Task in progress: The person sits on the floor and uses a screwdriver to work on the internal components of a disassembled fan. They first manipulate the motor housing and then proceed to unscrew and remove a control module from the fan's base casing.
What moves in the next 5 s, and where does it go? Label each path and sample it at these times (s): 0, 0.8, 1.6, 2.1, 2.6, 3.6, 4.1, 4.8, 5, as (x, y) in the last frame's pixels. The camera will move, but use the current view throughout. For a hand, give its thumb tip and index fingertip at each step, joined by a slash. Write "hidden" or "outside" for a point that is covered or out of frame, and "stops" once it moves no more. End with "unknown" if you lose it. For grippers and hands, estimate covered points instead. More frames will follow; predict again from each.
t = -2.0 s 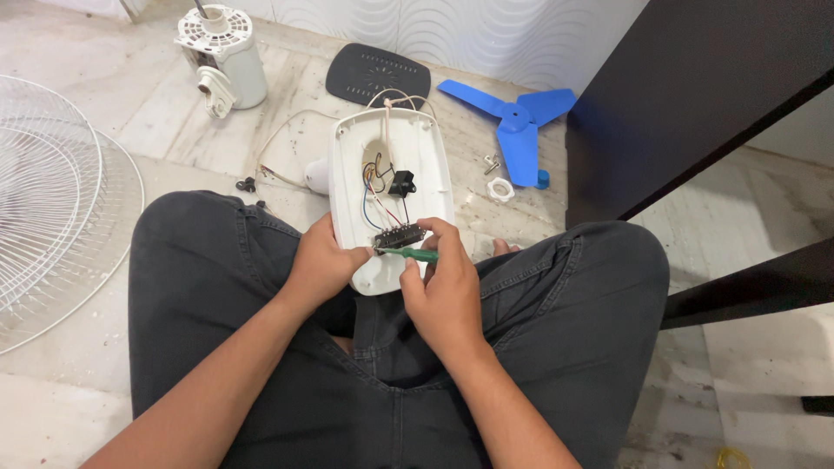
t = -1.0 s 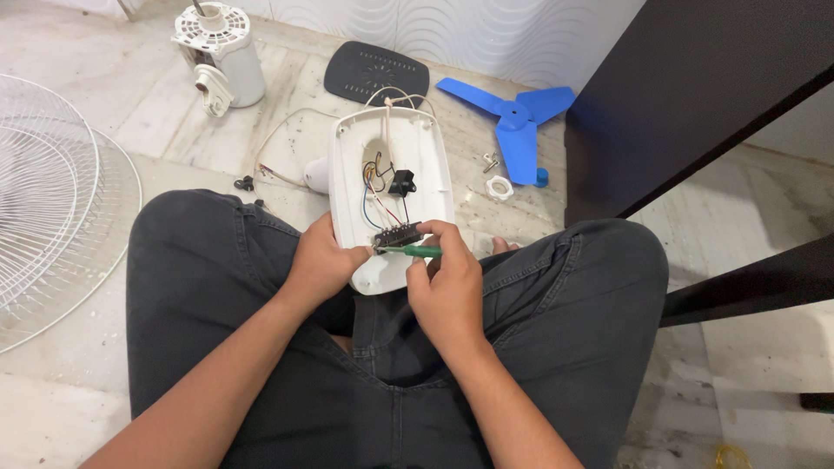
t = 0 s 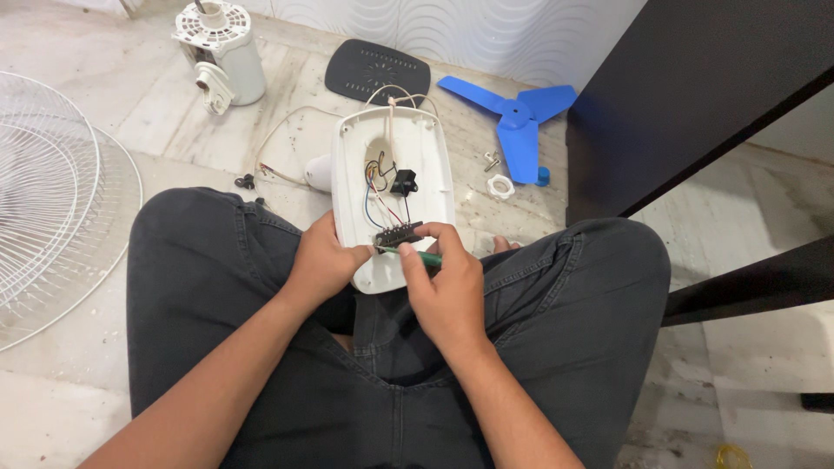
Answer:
white plastic fan base casing: (392, 198) (394, 198) (390, 196) (389, 195) (395, 196) (355, 163) stops
green-handled screwdriver: (420, 257) (417, 255) (415, 247) (449, 225) (397, 230) (469, 207) (440, 227) (465, 204) (467, 174)
left hand: (370, 246)/(369, 219) (369, 247)/(367, 218) (370, 246)/(366, 219) (370, 247)/(368, 218) (377, 249)/(376, 222) (340, 219)/(339, 199) (334, 219)/(332, 199) stops
right hand: (408, 252)/(417, 234) (410, 257)/(421, 232) (419, 251)/(420, 230) (411, 237)/(429, 245) (381, 248)/(398, 247) (425, 223)/(447, 225) (429, 255)/(440, 251) (461, 203)/(458, 230) (468, 178)/(460, 206)

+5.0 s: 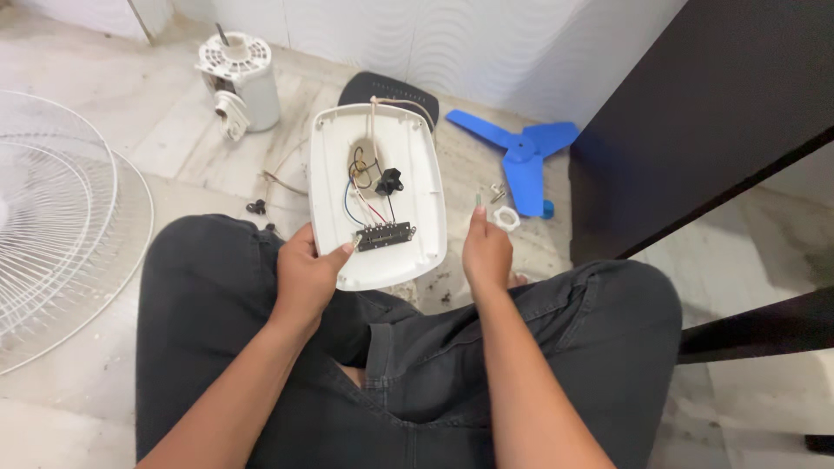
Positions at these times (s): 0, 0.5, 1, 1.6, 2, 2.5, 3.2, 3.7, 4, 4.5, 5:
green-handled screwdriver: (478, 205) (440, 254) (460, 249) (458, 247) (452, 244) (456, 247) (455, 245) (460, 242) (456, 243) stops
right hand: (480, 209)/(471, 235) (440, 256)/(440, 245) (452, 246)/(461, 241) (452, 242)/(456, 238) (449, 244)/(455, 241) (448, 245)/(466, 227) (451, 244)/(469, 226) (457, 239)/(465, 238) (454, 243)/(464, 234) stops

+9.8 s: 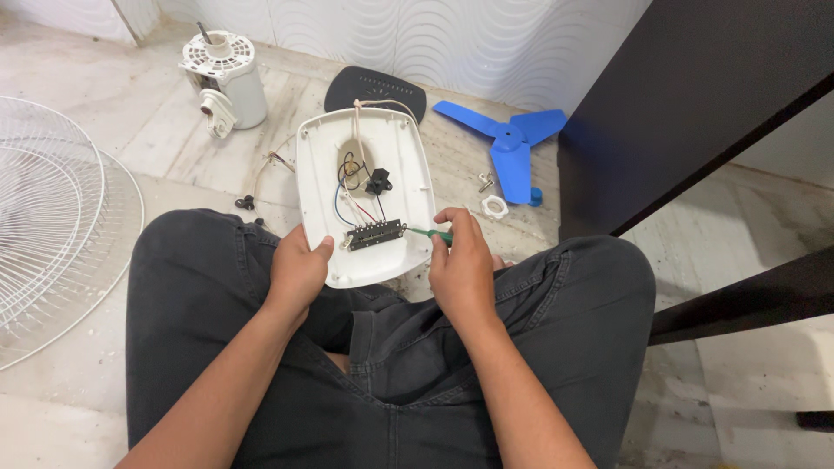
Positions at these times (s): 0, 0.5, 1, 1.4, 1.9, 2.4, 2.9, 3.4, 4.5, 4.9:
green-handled screwdriver: (434, 234) (434, 235) (434, 235) (434, 240) (434, 236) (434, 237) (434, 238) (434, 240) (391, 284) (394, 296)
right hand: (435, 235)/(442, 219) (437, 235)/(444, 215) (437, 237)/(444, 217) (440, 234)/(445, 222) (439, 235)/(445, 221) (437, 234)/(445, 217) (436, 236)/(443, 221) (432, 237)/(442, 222) (387, 252)/(391, 256) (391, 267)/(407, 261)

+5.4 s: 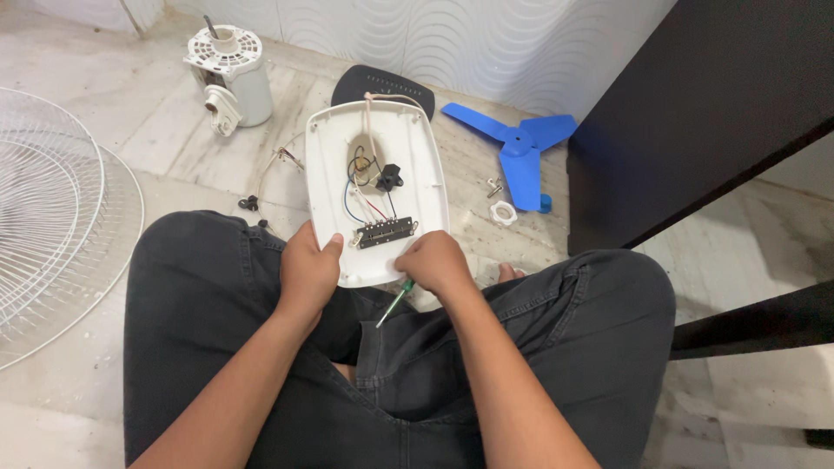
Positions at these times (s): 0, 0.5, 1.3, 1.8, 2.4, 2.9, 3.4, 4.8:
white plastic fan base casing: (377, 193) (361, 186) (355, 185) (364, 190) (375, 192) stops
green-handled screwdriver: (400, 296) (455, 257) (427, 300) (448, 263) (405, 257) (400, 274) stops
left hand: (338, 237)/(338, 225) (321, 229)/(318, 218) (316, 227)/(319, 215) (322, 230)/(324, 219) (332, 234)/(334, 224) (335, 236)/(341, 223) (336, 238)/(343, 224) (358, 253)/(345, 231)
right hand: (399, 264)/(407, 266) (451, 233)/(459, 243) (427, 284)/(441, 284) (450, 234)/(453, 238) (412, 234)/(417, 225) (404, 245)/(411, 231) stops

